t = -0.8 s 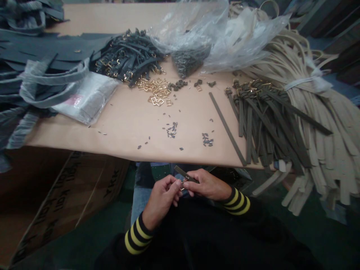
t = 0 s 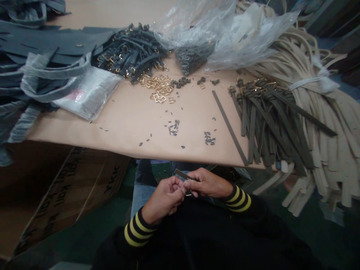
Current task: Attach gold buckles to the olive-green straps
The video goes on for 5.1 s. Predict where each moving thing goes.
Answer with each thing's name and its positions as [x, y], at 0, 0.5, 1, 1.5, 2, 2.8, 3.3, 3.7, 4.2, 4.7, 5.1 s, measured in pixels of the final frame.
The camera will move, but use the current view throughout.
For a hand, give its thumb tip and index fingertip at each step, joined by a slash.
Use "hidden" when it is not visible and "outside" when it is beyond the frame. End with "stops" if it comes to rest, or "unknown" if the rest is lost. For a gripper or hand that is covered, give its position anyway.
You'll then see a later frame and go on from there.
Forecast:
olive-green strap: [184, 176] [187, 176] [189, 182] [190, 185] [191, 184] [184, 181] [187, 183] [180, 178] [187, 181] stops
gold buckle: [187, 191] [182, 180] [180, 179] [183, 182] [184, 181] [188, 183] [186, 183] [187, 182] [184, 181] stops
left hand: [190, 188]/[183, 189] [183, 178]/[179, 184] [179, 176]/[176, 181] [182, 178]/[177, 184] [183, 179]/[178, 184] [189, 181]/[188, 187] [182, 177]/[180, 180] [178, 175]/[176, 177] [181, 181]/[182, 181] [180, 181]/[182, 181] [180, 179]/[180, 184]
right hand: [182, 185]/[189, 193] [183, 184]/[186, 191] [192, 184]/[195, 188] [193, 184]/[196, 189] [193, 184]/[196, 188] [189, 183]/[186, 179] [188, 184]/[187, 186] [188, 184]/[188, 184] [185, 181]/[188, 185] [184, 181]/[184, 188] [183, 183]/[180, 186]

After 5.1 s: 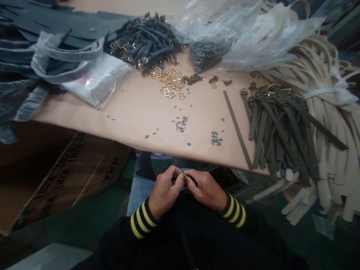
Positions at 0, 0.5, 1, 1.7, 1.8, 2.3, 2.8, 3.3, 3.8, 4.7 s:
olive-green strap: [190, 178] [190, 177] [188, 183] [191, 182] [192, 181] [193, 180] [193, 180] [190, 181] [184, 183] [181, 180]
gold buckle: [185, 178] [185, 176] [186, 183] [184, 182] [184, 181] [185, 182] [185, 182] [185, 183] [183, 181] [171, 179]
left hand: [184, 175]/[183, 180] [182, 176]/[185, 176] [186, 182]/[186, 184] [185, 182]/[182, 183] [185, 183]/[181, 183] [185, 185]/[181, 183] [187, 184]/[182, 184] [188, 184]/[183, 178] [188, 185]/[180, 179] [183, 180]/[179, 183]
right hand: [187, 179]/[182, 182] [183, 181]/[185, 182] [186, 187]/[186, 187] [185, 186]/[187, 187] [186, 186]/[188, 187] [188, 186]/[190, 185] [187, 185]/[189, 185] [185, 186]/[187, 185] [184, 184]/[188, 182] [184, 184]/[185, 186]

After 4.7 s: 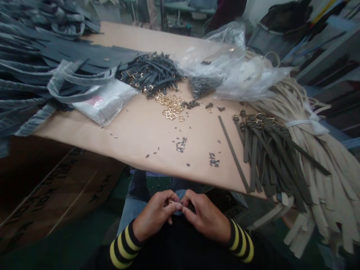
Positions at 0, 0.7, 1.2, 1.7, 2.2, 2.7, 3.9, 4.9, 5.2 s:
olive-green strap: [181, 203] [183, 159] [192, 149] [191, 149] [190, 150] [196, 150] [199, 153] [225, 164] [189, 167]
gold buckle: [171, 202] [163, 163] [162, 163] [161, 163] [162, 163] [162, 165] hidden [174, 170] [177, 172]
small olive keeper loop: hidden hidden hidden hidden hidden [182, 157] [177, 168] [181, 167] [182, 171]
left hand: [184, 203]/[180, 206] [172, 160]/[169, 170] [170, 156]/[168, 167] [171, 156]/[169, 166] [170, 158]/[169, 166] [171, 161]/[170, 167] [174, 165]/[174, 173] [182, 171]/[179, 165] [183, 175]/[183, 168]
right hand: [184, 208]/[185, 210] [185, 151]/[183, 149] [209, 104]/[206, 108] [207, 106]/[205, 106] [202, 121]/[199, 119] [188, 160]/[182, 160] [181, 170]/[176, 169] [185, 167]/[186, 169] [185, 169]/[187, 172]

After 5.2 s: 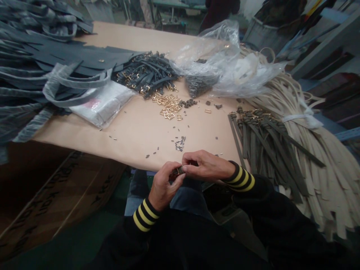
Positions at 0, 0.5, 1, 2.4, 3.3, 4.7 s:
olive-green strap: [188, 167] [187, 177] [186, 183] [188, 190] [247, 137] hidden
gold buckle: [177, 172] [171, 183] hidden hidden [241, 106] hidden
olive-green strap: [237, 145] [237, 145] [237, 145] [237, 145] [237, 145] [175, 185]
small olive keeper loop: [181, 170] [178, 181] hidden [182, 191] hidden hidden
left hand: [182, 174]/[182, 168] [178, 186]/[177, 181] [180, 185]/[181, 187] [179, 190]/[178, 196] [174, 146]/[174, 142] [173, 175]/[168, 186]
right hand: [184, 169]/[186, 172] [186, 178]/[188, 183] [183, 186]/[185, 189] [185, 193]/[190, 200] [246, 113]/[247, 115] [176, 191]/[180, 189]

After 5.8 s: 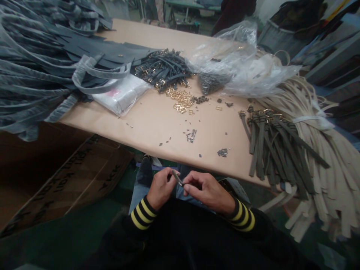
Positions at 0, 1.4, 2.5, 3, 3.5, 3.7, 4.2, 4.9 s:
olive-green strap: [179, 180] [178, 178] [209, 141] [207, 142] [210, 140] [205, 144] [206, 155] [204, 147]
small olive keeper loop: hidden hidden hidden hidden [203, 127] [201, 135] [207, 153] hidden
left hand: [176, 176]/[178, 179] [170, 165]/[172, 168] [199, 101]/[199, 105] [201, 99]/[202, 101] [204, 125]/[199, 126] [202, 133]/[198, 133] [208, 151]/[208, 154] [208, 141]/[203, 147]
right hand: [185, 186]/[186, 189] [183, 187]/[182, 190] [212, 137]/[206, 144] [213, 136]/[206, 147] [215, 140]/[214, 148] [212, 144]/[210, 152] [209, 154]/[209, 163] [204, 147]/[200, 148]

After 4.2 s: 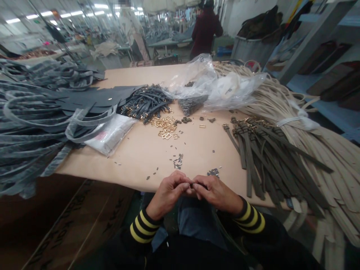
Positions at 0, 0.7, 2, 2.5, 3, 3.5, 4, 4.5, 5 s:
olive-green strap: [192, 185] [190, 175] [195, 162] [191, 188] [190, 191] [185, 198] [182, 196] [191, 194] [190, 200]
gold buckle: hidden hidden [181, 162] [185, 200] [182, 209] [177, 212] [178, 210] [183, 204] [184, 210]
small olive keeper loop: [190, 185] hidden [199, 166] [189, 185] [187, 187] [187, 201] [191, 200] [194, 198] [192, 204]
left hand: [189, 184]/[191, 186] [191, 171]/[188, 176] [184, 158]/[181, 164] [187, 193]/[189, 199] [182, 204]/[182, 205] [178, 207]/[178, 207] [179, 207]/[178, 207] [183, 205]/[183, 206] [185, 210]/[183, 213]
right hand: [194, 185]/[196, 195] [188, 177]/[186, 178] [195, 169]/[196, 170] [188, 197]/[190, 203] [185, 201]/[186, 203] [182, 210]/[181, 207] [179, 209]/[178, 217] [184, 203]/[191, 212] [186, 209]/[191, 215]

